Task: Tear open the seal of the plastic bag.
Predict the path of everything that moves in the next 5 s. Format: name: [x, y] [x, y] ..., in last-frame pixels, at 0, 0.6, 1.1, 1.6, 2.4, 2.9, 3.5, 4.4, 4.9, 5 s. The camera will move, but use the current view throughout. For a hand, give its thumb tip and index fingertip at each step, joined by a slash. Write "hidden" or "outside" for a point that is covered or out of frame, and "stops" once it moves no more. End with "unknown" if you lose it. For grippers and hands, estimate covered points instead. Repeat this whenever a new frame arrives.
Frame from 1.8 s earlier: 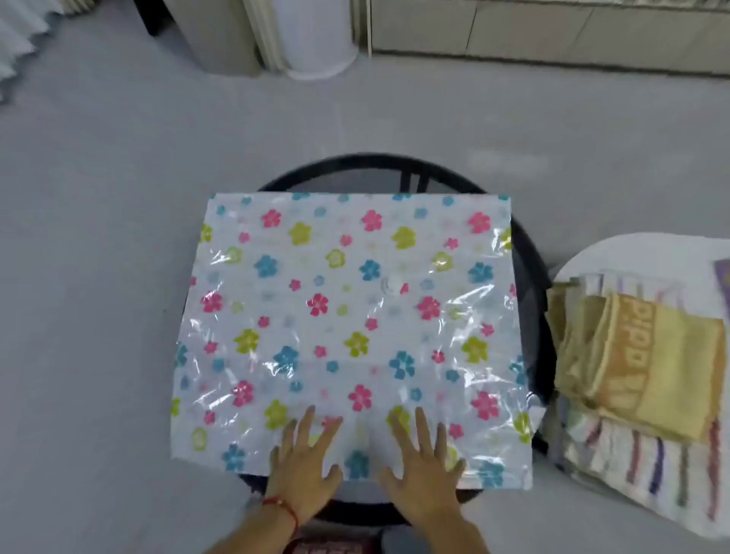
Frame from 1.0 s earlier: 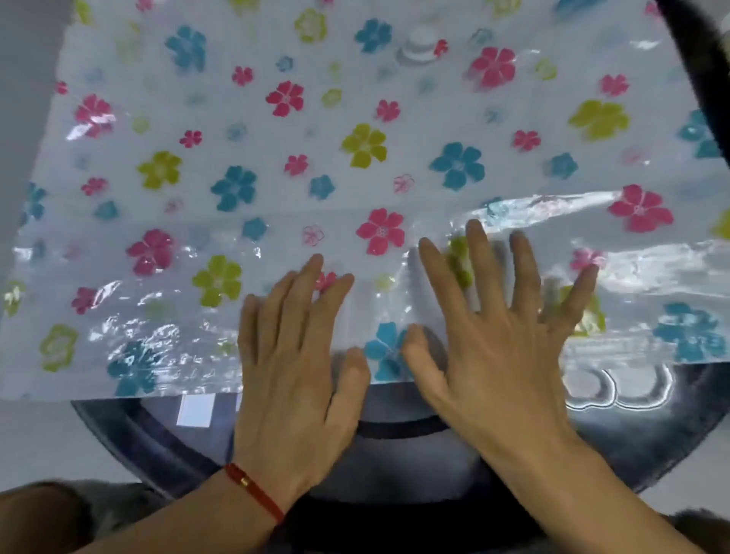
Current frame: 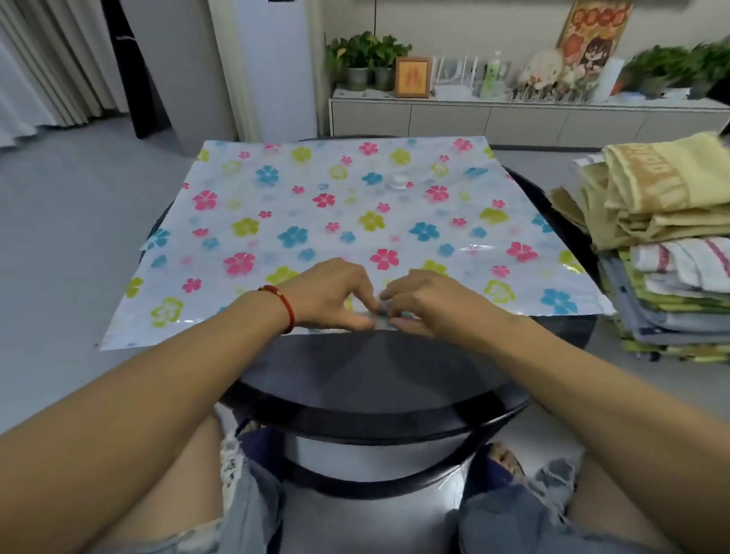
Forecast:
flower-print plastic bag: [348, 223] [347, 227] [344, 217] [344, 215] [344, 213] [339, 220] [329, 226] [333, 224] [344, 230] [345, 238]
left hand: [375, 322]/[380, 312] [367, 306]/[370, 306] [371, 290]/[384, 270] [388, 273]/[396, 274] [358, 237]/[383, 217] [390, 288]/[445, 269] [409, 296]/[412, 226] [458, 264]/[469, 212] [399, 292]/[417, 262] [364, 322]/[389, 295]
right hand: [393, 319]/[398, 316] [420, 268]/[422, 285] [383, 291]/[372, 302] [392, 287]/[402, 321] [422, 341]/[402, 307] [441, 304]/[429, 299] [516, 298]/[470, 272] [558, 345]/[533, 262] [494, 322]/[476, 280] [430, 339]/[411, 304]

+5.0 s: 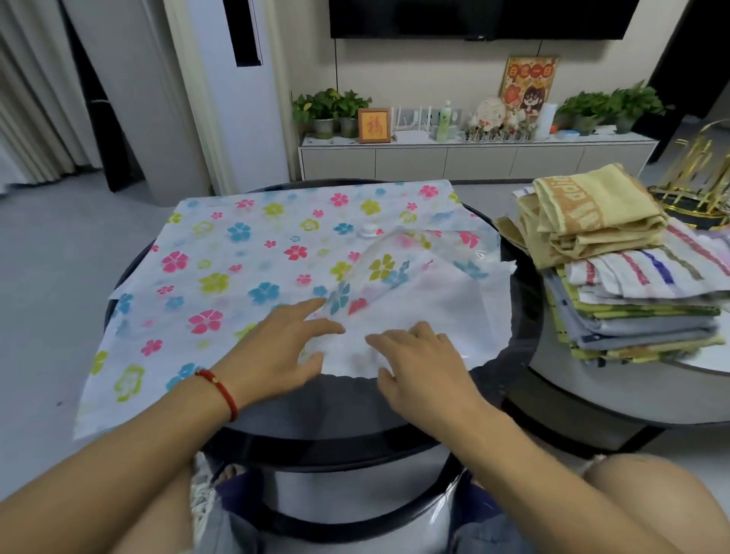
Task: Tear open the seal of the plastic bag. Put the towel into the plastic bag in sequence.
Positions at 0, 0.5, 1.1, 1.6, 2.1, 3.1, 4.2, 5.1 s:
flower-print plastic bag: [308, 274] [321, 262] [343, 266] [346, 275] [350, 276] [337, 270] [324, 296] [314, 288]
yellow Adidas towel: [597, 203] [597, 203] [597, 203] [597, 203] [597, 203] [597, 203] [597, 203] [581, 199]
left hand: [323, 351]/[345, 324] [282, 289]/[308, 274] [234, 265]/[263, 251] [182, 271]/[225, 268] [159, 300]/[211, 271] [243, 274]/[276, 253] [368, 240]/[365, 202] [393, 269]/[388, 202]
right hand: [384, 362]/[367, 331] [322, 368]/[324, 357] [311, 382]/[308, 376] [288, 378]/[276, 385] [234, 363]/[222, 366] [334, 340]/[365, 310] [431, 325]/[433, 299] [611, 206]/[596, 190]

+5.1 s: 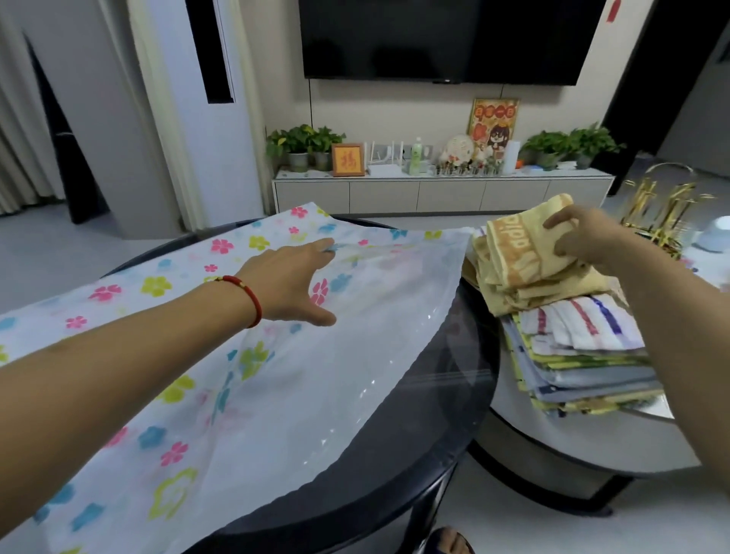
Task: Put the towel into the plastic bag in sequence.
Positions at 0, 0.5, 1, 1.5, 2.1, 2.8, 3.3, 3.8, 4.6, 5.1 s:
flower-print plastic bag: [251, 343] [227, 342] [216, 347] [220, 344] [236, 348] [278, 328] [235, 352] [222, 353] [216, 359] [224, 348]
yellow Adidas towel: [532, 242] [393, 310] [350, 286] [344, 264] [338, 259] stops
yellow Adidas towel: [547, 288] [547, 288] [547, 288] [547, 288] [531, 264] [525, 261] [362, 305] [270, 312] [241, 318] [252, 304]
white towel with red and blue stripes: [582, 323] [582, 323] [582, 323] [582, 323] [582, 323] [582, 323] [582, 323] [582, 323] [582, 323] [623, 317]
left hand: [338, 320]/[336, 247] [309, 296]/[311, 214] [302, 312]/[316, 232] [301, 322]/[321, 242] [332, 304]/[326, 222] [343, 280]/[340, 210] [302, 273]/[317, 194] [284, 275]/[304, 200] [281, 306]/[307, 223] [330, 295]/[319, 219]
right hand: [563, 248]/[548, 232] [428, 272]/[402, 254] [331, 313]/[354, 295] [331, 282]/[331, 274] [554, 289]/[551, 285] [557, 248]/[551, 223] [387, 285]/[361, 255] [272, 332]/[267, 299] [271, 341]/[257, 316] [543, 287]/[540, 280]

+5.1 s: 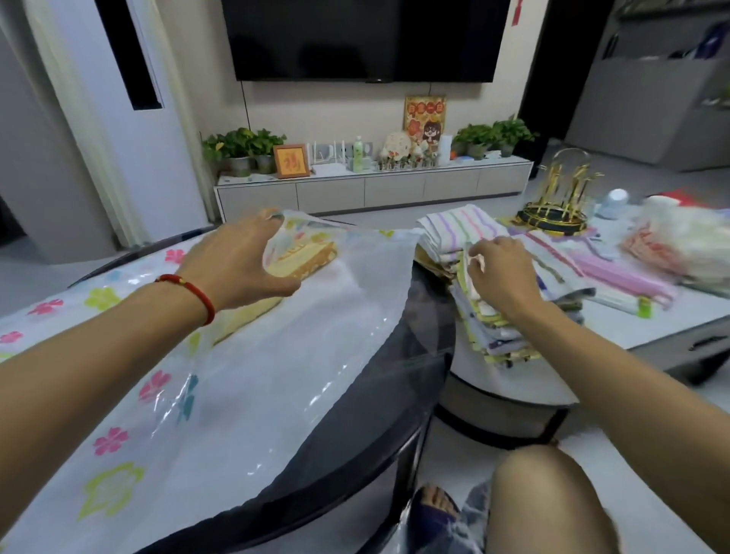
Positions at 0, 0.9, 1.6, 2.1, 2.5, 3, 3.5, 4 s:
flower-print plastic bag: [211, 348] [162, 385] [187, 351] [184, 364] [199, 357] [204, 367] [222, 340] [194, 352]
white towel with red and blue stripes: [536, 272] [477, 335] [59, 420] [90, 398] [67, 382] stops
yellow-green checked towel: [494, 304] [494, 304] [494, 304] [494, 304] [494, 304] [509, 286] [507, 287] [375, 319]
left hand: [305, 287]/[285, 220] [246, 450]/[233, 360] [135, 428]/[125, 260] [114, 462]/[129, 290] [145, 435]/[148, 299] [301, 350]/[316, 307] [314, 295]/[322, 255] [287, 269]/[311, 196]
right hand: [482, 261]/[479, 256] [469, 265]/[454, 276] [129, 394]/[124, 387] [160, 400]/[133, 386] [197, 396]/[155, 393] [498, 288]/[488, 279] [516, 293]/[510, 268] [396, 288]/[364, 262]

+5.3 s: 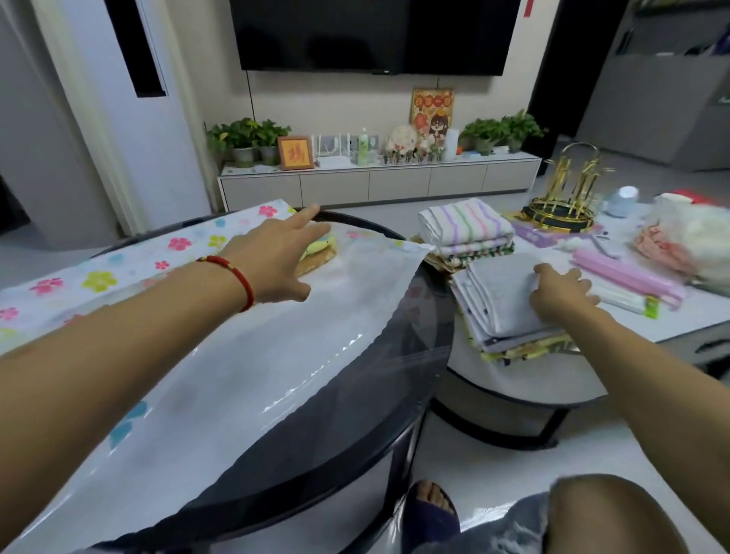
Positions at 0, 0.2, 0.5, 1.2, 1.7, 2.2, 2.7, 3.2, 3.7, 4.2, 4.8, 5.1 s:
flower-print plastic bag: [205, 337] [207, 338] [193, 336] [152, 355] [164, 337] [165, 327] [170, 323] [164, 340] [224, 314] [219, 322] [166, 348] [175, 345]
grey towel: [508, 297] [509, 298] [510, 303] [260, 308] [182, 283] [198, 224] [202, 230] [189, 265] stops
yellow Adidas towel: [530, 347] [530, 347] [530, 347] [530, 347] [530, 347] [530, 347] [530, 347] [530, 347] [518, 305] [529, 304] [311, 286] [330, 298]
left hand: [306, 288]/[328, 221] [304, 296]/[329, 239] [286, 302]/[310, 260] [190, 291]/[212, 218] [193, 254]/[210, 176] [194, 240]/[203, 160] [186, 249]/[197, 166] [215, 279]/[229, 197] [308, 300]/[326, 239] [282, 308]/[303, 252] [269, 263]/[276, 192] [272, 269]/[279, 202]
right hand: [543, 291]/[539, 273] [537, 300]/[539, 272] [528, 295]/[524, 272] [319, 310]/[295, 276] [226, 269]/[198, 244] [206, 249]/[222, 215] [186, 239]/[209, 229] [289, 313]/[276, 303] [548, 293]/[544, 279] [528, 291]/[521, 264] [334, 284]/[329, 267] [348, 305]/[364, 285]

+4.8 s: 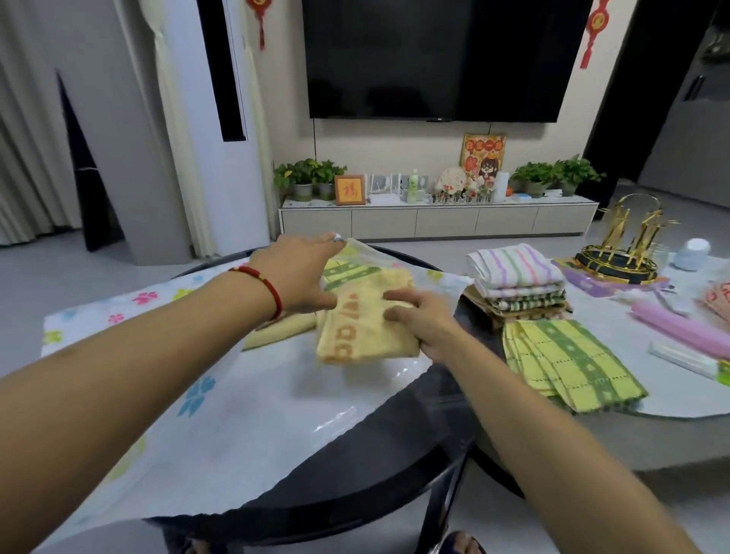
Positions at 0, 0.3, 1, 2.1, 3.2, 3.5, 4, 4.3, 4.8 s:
flower-print plastic bag: [245, 360] [252, 359] [283, 345] [232, 359] [248, 338] [250, 348] [264, 340] [288, 337] [288, 337]
yellow Adidas towel: [367, 318] [380, 329] [388, 331] stops
yellow-green checked towel: [570, 363] [570, 363] [564, 361] [493, 390] [138, 364] [167, 343] stops
blue-and-white striped towel: hidden hidden hidden hidden [448, 346] [448, 346] [569, 370] [559, 373] [561, 362]
left hand: [335, 295]/[345, 234] [337, 300]/[347, 243] [379, 345]/[391, 299] [273, 385]/[276, 328] [229, 334]/[253, 235] [242, 353]/[262, 259] [363, 341]/[366, 298] [390, 331]/[399, 278] [373, 327]/[383, 280]
right hand: [386, 317]/[382, 301] [396, 338]/[411, 320] [567, 366]/[563, 359] [510, 362]/[479, 328] [159, 355]/[187, 321] [249, 359]/[240, 343] [534, 359]/[524, 348] [579, 367]/[605, 363] [557, 349]/[590, 340]

